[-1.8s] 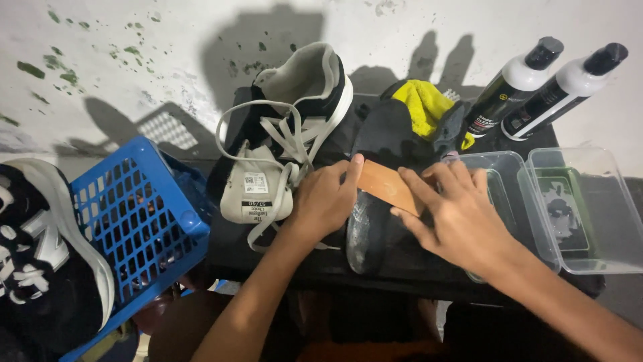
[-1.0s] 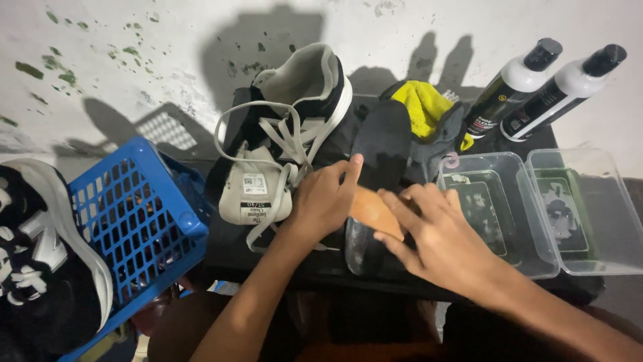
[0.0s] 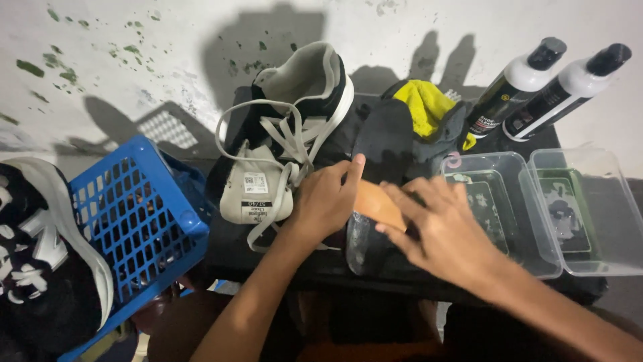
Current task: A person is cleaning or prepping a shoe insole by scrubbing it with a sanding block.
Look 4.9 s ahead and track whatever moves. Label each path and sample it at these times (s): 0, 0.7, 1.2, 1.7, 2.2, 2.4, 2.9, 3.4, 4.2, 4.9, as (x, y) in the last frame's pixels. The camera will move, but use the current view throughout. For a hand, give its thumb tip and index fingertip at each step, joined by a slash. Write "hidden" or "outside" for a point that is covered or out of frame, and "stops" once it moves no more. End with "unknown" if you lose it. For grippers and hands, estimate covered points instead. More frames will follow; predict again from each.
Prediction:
wooden scrubbing block: (380, 205) (390, 191) (382, 215) (388, 194) (384, 221) (390, 202) (384, 230) (392, 204) (393, 204) (397, 200)
left hand: (359, 158)/(353, 193) (361, 159)/(361, 182) (360, 159)/(352, 197) (360, 159)/(358, 181) (361, 162)/(351, 198) (362, 162)/(361, 190) (362, 162)/(354, 198) (363, 163)/(356, 193) (363, 164)/(351, 198) (363, 165)/(358, 194)
right hand: (382, 232)/(387, 184) (399, 219)/(401, 174) (390, 243)/(386, 197) (400, 220)/(399, 175) (393, 250)/(385, 205) (401, 230)/(399, 182) (395, 258)/(385, 212) (402, 232)/(400, 185) (406, 232)/(401, 186) (408, 229)/(406, 184)

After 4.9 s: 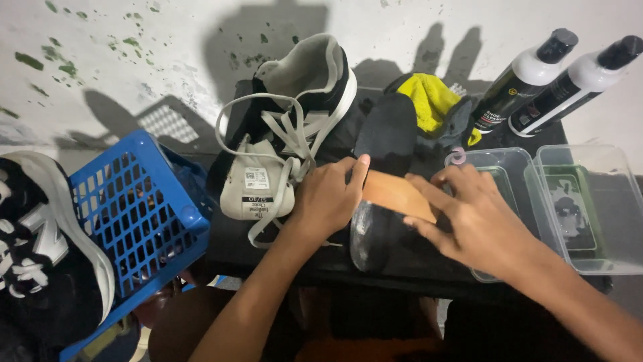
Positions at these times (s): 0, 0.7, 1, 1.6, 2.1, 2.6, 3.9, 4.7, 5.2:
wooden scrubbing block: (399, 195) (400, 196) (400, 211) (401, 220) (400, 216) (400, 213) (405, 194) (380, 227) (393, 205)
left hand: (364, 159)/(359, 189) (364, 161)/(362, 181) (365, 161)/(361, 181) (358, 174)/(362, 170) (362, 174)/(357, 175) (366, 173)/(361, 180) (358, 173)/(352, 166) (359, 173)/(351, 170) (361, 172)/(350, 171)
right hand: (410, 225)/(408, 179) (414, 225)/(412, 181) (414, 240)/(408, 192) (417, 251)/(405, 204) (415, 245)/(403, 199) (416, 242)/(403, 194) (417, 222)/(418, 178) (393, 256)/(386, 211) (405, 234)/(405, 186)

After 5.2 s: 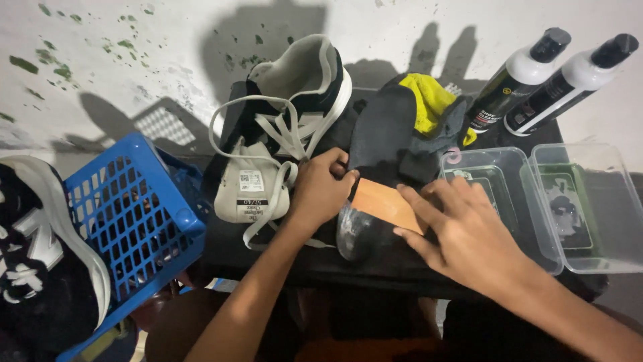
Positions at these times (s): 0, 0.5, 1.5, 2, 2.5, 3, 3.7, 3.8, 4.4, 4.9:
wooden scrubbing block: (389, 206) (394, 207) (399, 212) (389, 244) (392, 223) (370, 250) (388, 229) (386, 234) (396, 224) (387, 250)
right hand: (400, 234)/(401, 187) (405, 237)/(405, 190) (415, 243)/(408, 195) (404, 273)/(391, 228) (407, 252)/(400, 204) (383, 277)/(369, 231) (404, 258)/(393, 211) (403, 261)/(394, 220) (410, 250)/(403, 205) (400, 279)/(389, 231)

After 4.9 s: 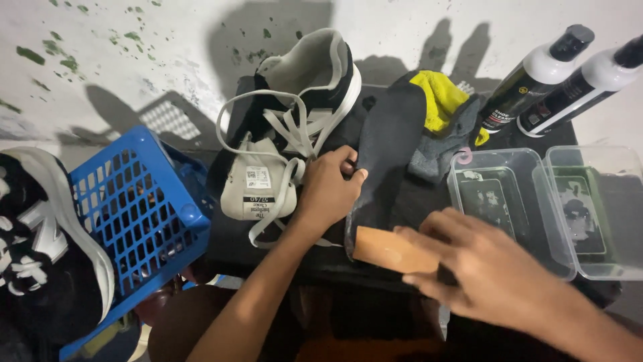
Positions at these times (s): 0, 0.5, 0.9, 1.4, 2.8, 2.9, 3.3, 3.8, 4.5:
wooden scrubbing block: (396, 251) (409, 234) (401, 244) (403, 250) (390, 228) (390, 227) (379, 244) (381, 227) (391, 230)
right hand: (408, 281)/(398, 231) (425, 266)/(410, 215) (417, 275)/(406, 226) (425, 277)/(405, 231) (402, 257)/(397, 212) (401, 258)/(398, 212) (391, 274)/(380, 227) (395, 252)/(391, 208) (403, 259)/(398, 211)

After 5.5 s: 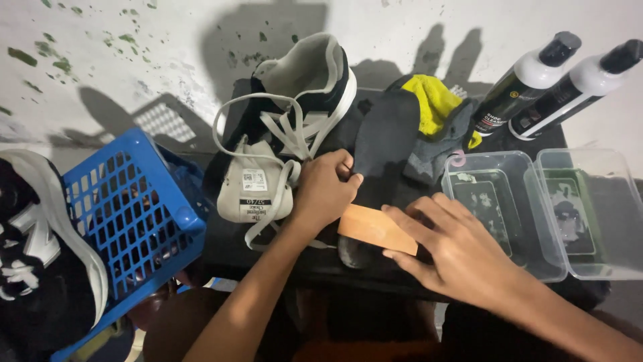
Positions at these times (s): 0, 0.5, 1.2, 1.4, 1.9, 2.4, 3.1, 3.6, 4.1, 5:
wooden scrubbing block: (378, 229) (376, 260) (402, 206) (395, 220) (397, 205) (384, 234) (381, 236) (384, 239) (395, 218) (480, 173)
right hand: (390, 254)/(385, 210) (390, 288)/(378, 244) (410, 234)/(416, 187) (408, 249)/(403, 204) (409, 235)/(412, 187) (396, 263)/(386, 216) (392, 264)/(391, 219) (395, 266)/(391, 224) (405, 247)/(406, 201) (495, 211)/(506, 157)

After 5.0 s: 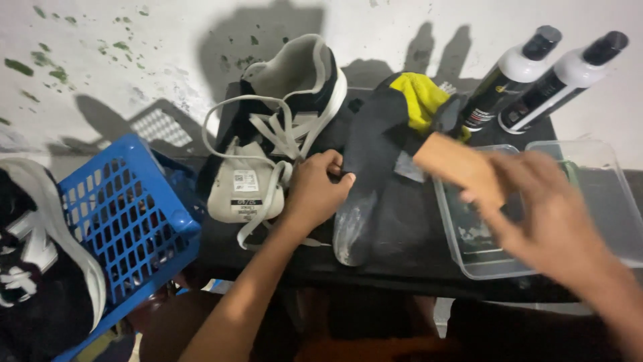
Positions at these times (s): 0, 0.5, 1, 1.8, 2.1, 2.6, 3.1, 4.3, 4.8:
wooden scrubbing block: (460, 168) (591, 174) (571, 186) (424, 214) (391, 216) (380, 249) (393, 218) (385, 261) (389, 245)
left hand: (351, 175)/(340, 174) (360, 174)/(345, 161) (362, 173)/(345, 163) (347, 178)/(334, 179) (344, 178)/(328, 181) (347, 179)/(332, 180) (346, 181)/(334, 180) stops
right hand: (476, 204)/(485, 151) (592, 188)/(624, 173) (557, 204)/(598, 211) (439, 250)/(442, 197) (401, 244)/(402, 197) (390, 277)/(387, 233) (403, 246)/(403, 203) (394, 292)/(391, 247) (399, 275)/(396, 229)

